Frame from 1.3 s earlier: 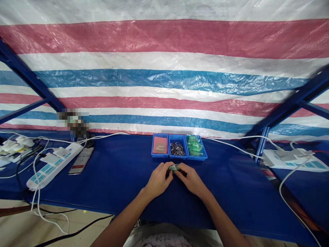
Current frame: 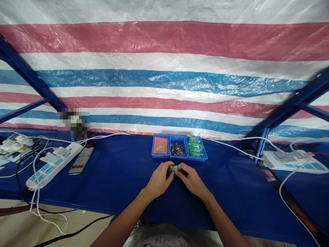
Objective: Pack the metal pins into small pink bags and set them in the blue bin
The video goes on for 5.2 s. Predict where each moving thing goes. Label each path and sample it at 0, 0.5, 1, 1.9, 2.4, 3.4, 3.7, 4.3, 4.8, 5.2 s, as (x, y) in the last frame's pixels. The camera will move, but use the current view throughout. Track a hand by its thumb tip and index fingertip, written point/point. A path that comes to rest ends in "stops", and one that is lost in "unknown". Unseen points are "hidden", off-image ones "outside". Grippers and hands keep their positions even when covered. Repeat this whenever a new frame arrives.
small green bag of pins: (174, 168) (174, 166) (176, 167) (198, 153) hidden hidden hidden hidden hidden hidden
left hand: (172, 172)/(174, 164) (171, 171)/(172, 158) (172, 169)/(174, 168) (172, 168)/(174, 166) (172, 168)/(175, 166) (172, 169)/(174, 166) (172, 169)/(175, 167) (172, 170)/(175, 168) (164, 142)/(166, 137) (165, 139)/(164, 140)
right hand: (176, 170)/(180, 175) (179, 167)/(181, 166) (184, 165)/(179, 167) (199, 156)/(195, 152) (196, 157)/(194, 153) (198, 159)/(192, 154) (192, 156)/(192, 148) (186, 148)/(189, 139) stops

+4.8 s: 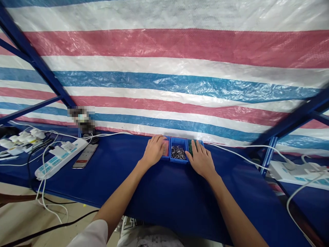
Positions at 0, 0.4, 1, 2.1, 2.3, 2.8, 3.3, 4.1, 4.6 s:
stack of small pink bags: (166, 148) (166, 148) (166, 148) (165, 151) (164, 151) (164, 145) (164, 158) (163, 186) (166, 189)
left hand: (165, 143)/(167, 138) (166, 140)/(166, 142) (168, 142)/(166, 144) (170, 138)/(167, 142) (171, 138)/(167, 142) (166, 131)/(164, 135) (165, 136)/(164, 141) (165, 202)/(170, 178) (160, 202)/(171, 184)
right hand: (187, 151)/(193, 140) (188, 151)/(193, 143) (187, 151)/(193, 139) (187, 150)/(193, 142) (187, 150)/(193, 142) (187, 150)/(193, 142) (174, 167)/(176, 150) (164, 189)/(165, 192) (174, 187)/(174, 190)

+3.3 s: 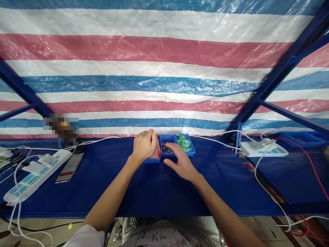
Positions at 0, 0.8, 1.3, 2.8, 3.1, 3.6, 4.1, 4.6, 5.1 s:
stack of small pink bags: (154, 150) (157, 177) (160, 181) (155, 177) stops
left hand: (154, 133)/(153, 138) (161, 194)/(163, 170) (156, 195)/(164, 177) (149, 183)/(160, 167) (148, 182)/(160, 166) (150, 185)/(159, 172) stops
right hand: (165, 159)/(165, 144) (159, 183)/(160, 185) (167, 178)/(168, 182) (180, 163)/(177, 162) (185, 155)/(183, 147) (184, 156)/(183, 148) (185, 154)/(183, 148) (186, 154)/(185, 148) (185, 154)/(184, 151)

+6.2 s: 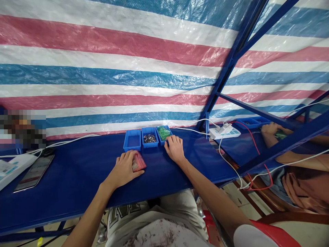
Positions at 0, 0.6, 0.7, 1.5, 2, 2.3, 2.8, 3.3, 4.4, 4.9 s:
stack of small pink bags: (138, 163) (134, 165) (134, 165) (126, 161) (119, 158) (116, 159) (117, 161) stops
pile of metal pins: (150, 139) (150, 139) (150, 139) (150, 139) (150, 139) (150, 139) (150, 139) (154, 140) (153, 140) (156, 141)
left hand: (141, 169)/(139, 153) (132, 173)/(141, 162) (132, 173)/(141, 161) (146, 169)/(148, 165) (139, 170)/(138, 163) (134, 171)/(134, 163) (153, 167)/(154, 158) (153, 152)/(154, 146) (151, 151)/(152, 152) (155, 155)/(153, 158)
right hand: (166, 142)/(166, 140) (166, 142)/(166, 139) (166, 142)/(166, 139) (159, 149)/(156, 142) (164, 146)/(158, 141) (166, 145)/(158, 141) (165, 145)/(161, 140) (165, 145)/(162, 144) (159, 135)/(158, 135) (163, 136)/(164, 132)

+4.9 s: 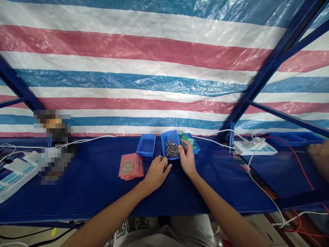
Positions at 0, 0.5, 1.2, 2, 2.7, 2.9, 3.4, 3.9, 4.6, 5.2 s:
pile of metal pins: (172, 150) (171, 150) (171, 151) (171, 150) (167, 154) (166, 156) (166, 157) (167, 159) (167, 159) (169, 160)
left hand: (170, 165)/(167, 169) (175, 172)/(175, 163) (174, 172)/(174, 163) (174, 170)/(162, 150) (173, 170)/(161, 149) (174, 170)/(161, 149) (173, 170)/(164, 150) (173, 170)/(162, 150) (174, 170)/(163, 150) (173, 169)/(166, 153)
right hand: (180, 145)/(181, 141) (177, 147)/(179, 140) (176, 147)/(180, 140) (176, 148)/(181, 142) (174, 149)/(180, 143) (173, 150)/(180, 143) (173, 150)/(180, 143) stops

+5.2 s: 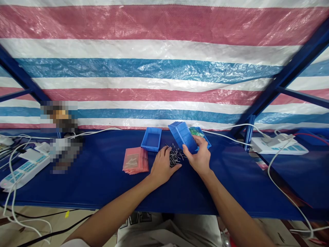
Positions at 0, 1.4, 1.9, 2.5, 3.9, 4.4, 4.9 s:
blue plastic bin: (182, 137) (170, 130) (169, 132) stops
left hand: (180, 165)/(172, 148) (180, 164)/(176, 150) (179, 163)/(179, 151) (164, 150)/(160, 135) (169, 173)/(172, 164) stops
right hand: (183, 145)/(193, 136) (175, 132)/(177, 127) (175, 133)/(173, 130) (173, 137)/(174, 135) (203, 147)/(188, 128) (201, 147)/(191, 134) (201, 146)/(191, 135)

